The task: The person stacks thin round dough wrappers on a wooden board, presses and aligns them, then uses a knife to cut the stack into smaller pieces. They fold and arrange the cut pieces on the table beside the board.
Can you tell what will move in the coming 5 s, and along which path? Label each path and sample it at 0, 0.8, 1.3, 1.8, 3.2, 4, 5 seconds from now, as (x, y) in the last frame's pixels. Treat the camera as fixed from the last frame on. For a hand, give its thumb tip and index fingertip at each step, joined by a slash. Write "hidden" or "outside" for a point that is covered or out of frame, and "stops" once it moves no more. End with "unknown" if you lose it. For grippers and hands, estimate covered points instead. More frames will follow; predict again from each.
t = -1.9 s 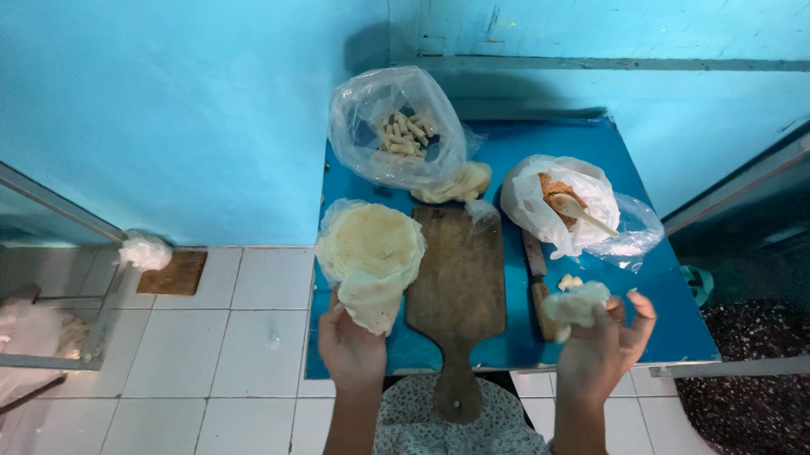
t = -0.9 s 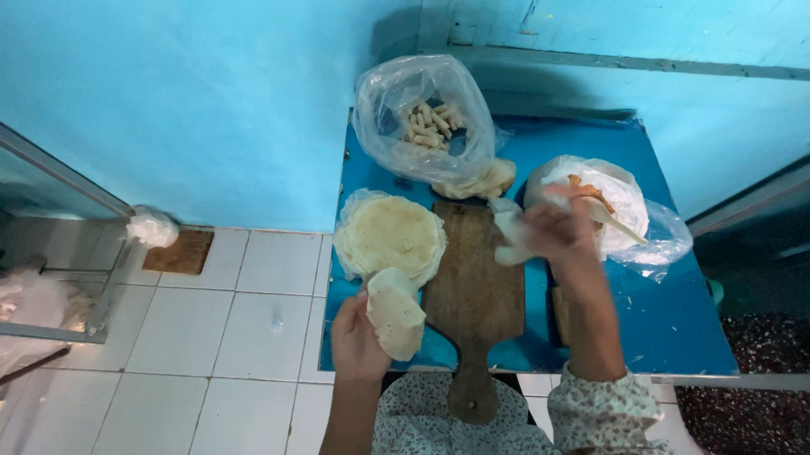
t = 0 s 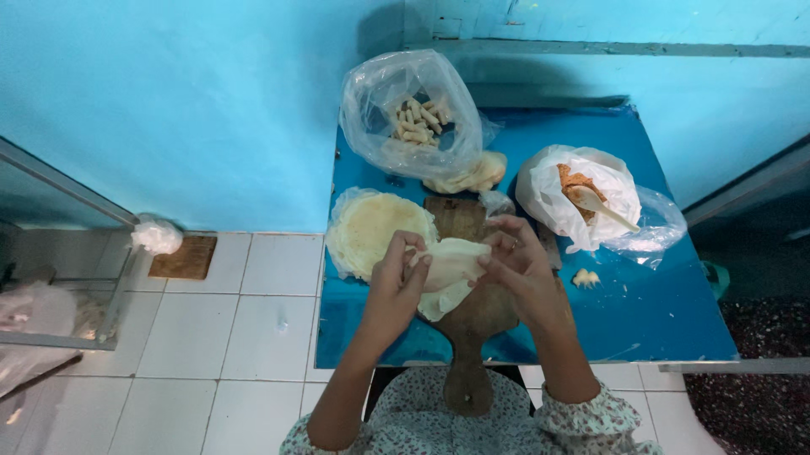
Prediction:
small stack of round dough wrappers: (445, 298) (470, 298) (471, 312) (471, 312) (471, 312) (471, 312) (467, 293)
thin round dough wrapper: (451, 263) (442, 258) (474, 273) (469, 274) (472, 290) hidden hidden
thin round dough wrapper: (382, 234) (382, 234) (382, 234) (382, 234) (382, 253) (478, 282) (466, 289)
left hand: (427, 258)/(420, 250) (434, 233)/(433, 228) (462, 266)/(462, 249) (448, 276)/(447, 244) (376, 293)/(367, 283) (448, 258)/(468, 253) (429, 302)/(419, 262)
right hand: (483, 259)/(491, 224) (503, 331)/(490, 299) (505, 264)/(494, 250) (477, 265)/(481, 243) (402, 230)/(393, 206) (506, 261)/(518, 216) (475, 265)/(477, 218)

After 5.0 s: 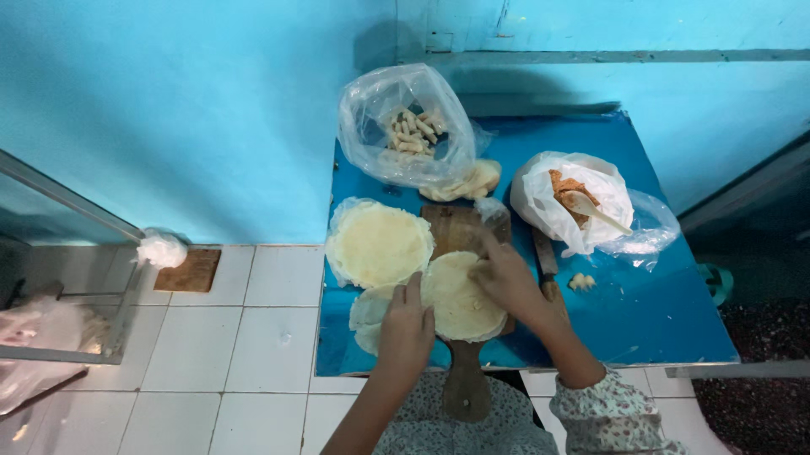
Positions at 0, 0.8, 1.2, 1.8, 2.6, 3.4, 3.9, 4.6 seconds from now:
small stack of round dough wrappers: (464, 300) (483, 273) (483, 273) (483, 273) (483, 273) (483, 273) (466, 285) (498, 252)
thin round dough wrapper: (464, 296) (483, 271) (483, 271) (483, 271) (483, 271) (483, 271) hidden hidden
thin round dough wrapper: (373, 318) (373, 318) (394, 321) (397, 322) (402, 325) (437, 197) (457, 284) (498, 249)
left hand: (429, 309)/(418, 270) (390, 319)/(363, 289) (398, 324)/(389, 315) (413, 332)/(405, 320) (411, 339)/(409, 325) (400, 235)/(384, 221) (408, 259)/(450, 247) (461, 232)/(473, 206)
right hand: (474, 272)/(475, 225) (425, 280)/(402, 240) (402, 273)/(377, 238) (396, 268)/(371, 237) (397, 283)/(368, 251) (468, 167)/(473, 124) (477, 349)/(466, 317) (546, 250)/(579, 204)

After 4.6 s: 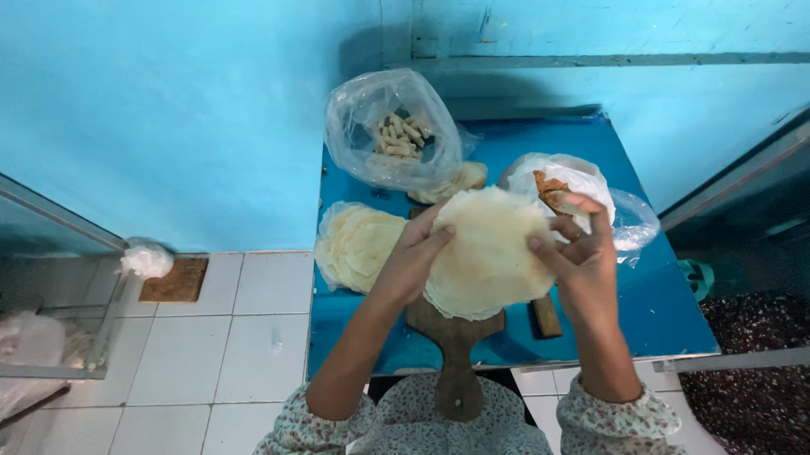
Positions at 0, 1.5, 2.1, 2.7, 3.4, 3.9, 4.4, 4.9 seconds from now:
wooden-handled knife: (543, 310) (543, 310) (543, 310) (535, 272) (465, 307) (454, 306) stops
small stack of round dough wrappers: (487, 253) (465, 271) (460, 281) (465, 290) stops
left hand: (450, 235)/(462, 208) (456, 311)/(458, 291) (448, 330)/(453, 313) (428, 290)/(424, 251) (454, 300)/(453, 260) (456, 301)/(459, 263) stops
right hand: (534, 250)/(565, 203) (472, 325)/(472, 279) (484, 321)/(481, 293) (530, 301)/(551, 256) (479, 349)/(498, 301) (474, 348)/(497, 294) (477, 350)/(497, 297) (478, 351)/(506, 296)

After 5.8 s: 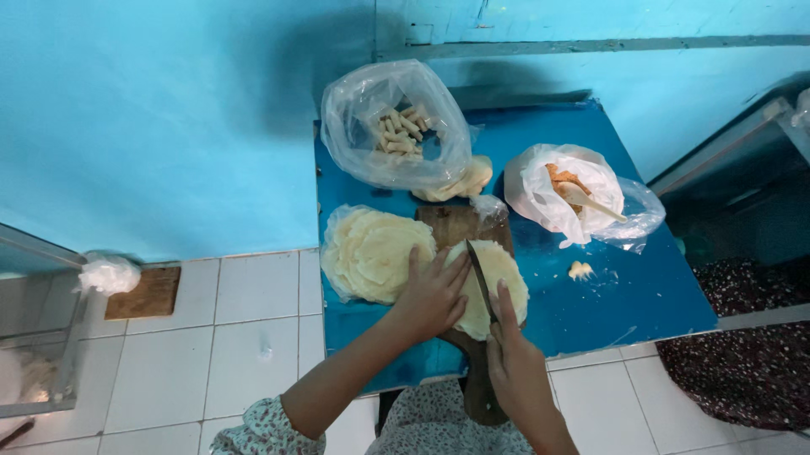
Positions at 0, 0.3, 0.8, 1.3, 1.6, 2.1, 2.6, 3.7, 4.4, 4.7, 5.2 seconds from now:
wooden-handled knife: (490, 308) (492, 300) (500, 307) (492, 307) (492, 305) (492, 311) (494, 318) (488, 327) (493, 329) (497, 330) (500, 341)
right hand: (492, 340)/(509, 282) (498, 329)/(517, 269) (506, 337)/(537, 276) (496, 338)/(516, 277) (496, 337)/(510, 277) (499, 348)/(522, 289) (502, 357)/(531, 296) (492, 363)/(500, 308) (498, 360)/(511, 301) (505, 368)/(509, 302) (505, 384)/(509, 315)

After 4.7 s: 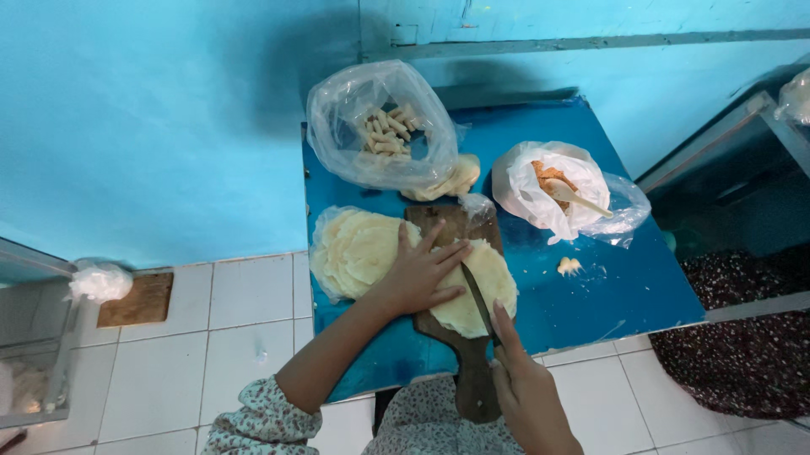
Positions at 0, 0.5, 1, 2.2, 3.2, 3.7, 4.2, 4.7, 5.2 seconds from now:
wooden-handled knife: (490, 329) (493, 340) (496, 349) (502, 372) (511, 389) (557, 285) (550, 291) (543, 297) (536, 304)
left hand: (463, 292)/(468, 247) (461, 289)/(468, 245) (459, 286)/(466, 242) (460, 275)/(466, 234) (469, 280)/(464, 235) (441, 261)/(439, 227) (444, 272)/(441, 254) (439, 270)/(441, 258) (443, 274)/(446, 249)
right hand: (499, 366)/(501, 300) (499, 381)/(501, 312) (506, 398)/(511, 326) (516, 422)/(517, 366) (529, 443)/(533, 387) (558, 332)/(568, 281) (482, 281)/(487, 218) (462, 276)/(465, 201) (468, 267)/(463, 200)

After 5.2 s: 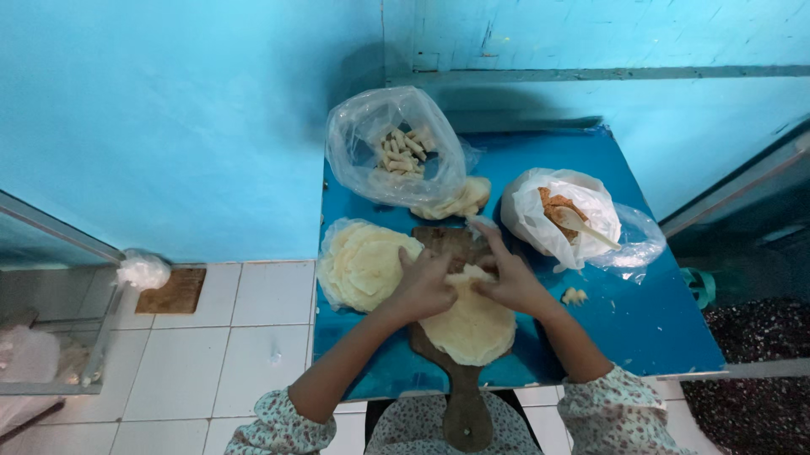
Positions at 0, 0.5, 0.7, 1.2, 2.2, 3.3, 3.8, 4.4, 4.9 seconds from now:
wooden-handled knife: (540, 331) (540, 331) (540, 331) (540, 331) (493, 339) (512, 342) (529, 295) (534, 315) (534, 315)
small stack of round dough wrappers: (467, 316) (468, 317) (469, 316) (469, 314) (473, 311) (473, 311) (469, 310) (469, 311) (486, 316)
left hand: (452, 292)/(457, 268) (464, 293)/(461, 277) (463, 292)/(456, 281) (462, 284)/(463, 265) (457, 280)/(446, 268) (460, 278)/(459, 264) (451, 280)/(451, 266) (449, 278)/(452, 262) (435, 282)/(436, 268)
right hand: (478, 288)/(477, 221) (477, 294)/(477, 228) (477, 294)/(480, 228) (487, 282)/(500, 218) (506, 369)/(522, 313) (539, 383)/(582, 321) (533, 326)/(542, 264) (500, 283)/(503, 230) (558, 304)/(580, 247)

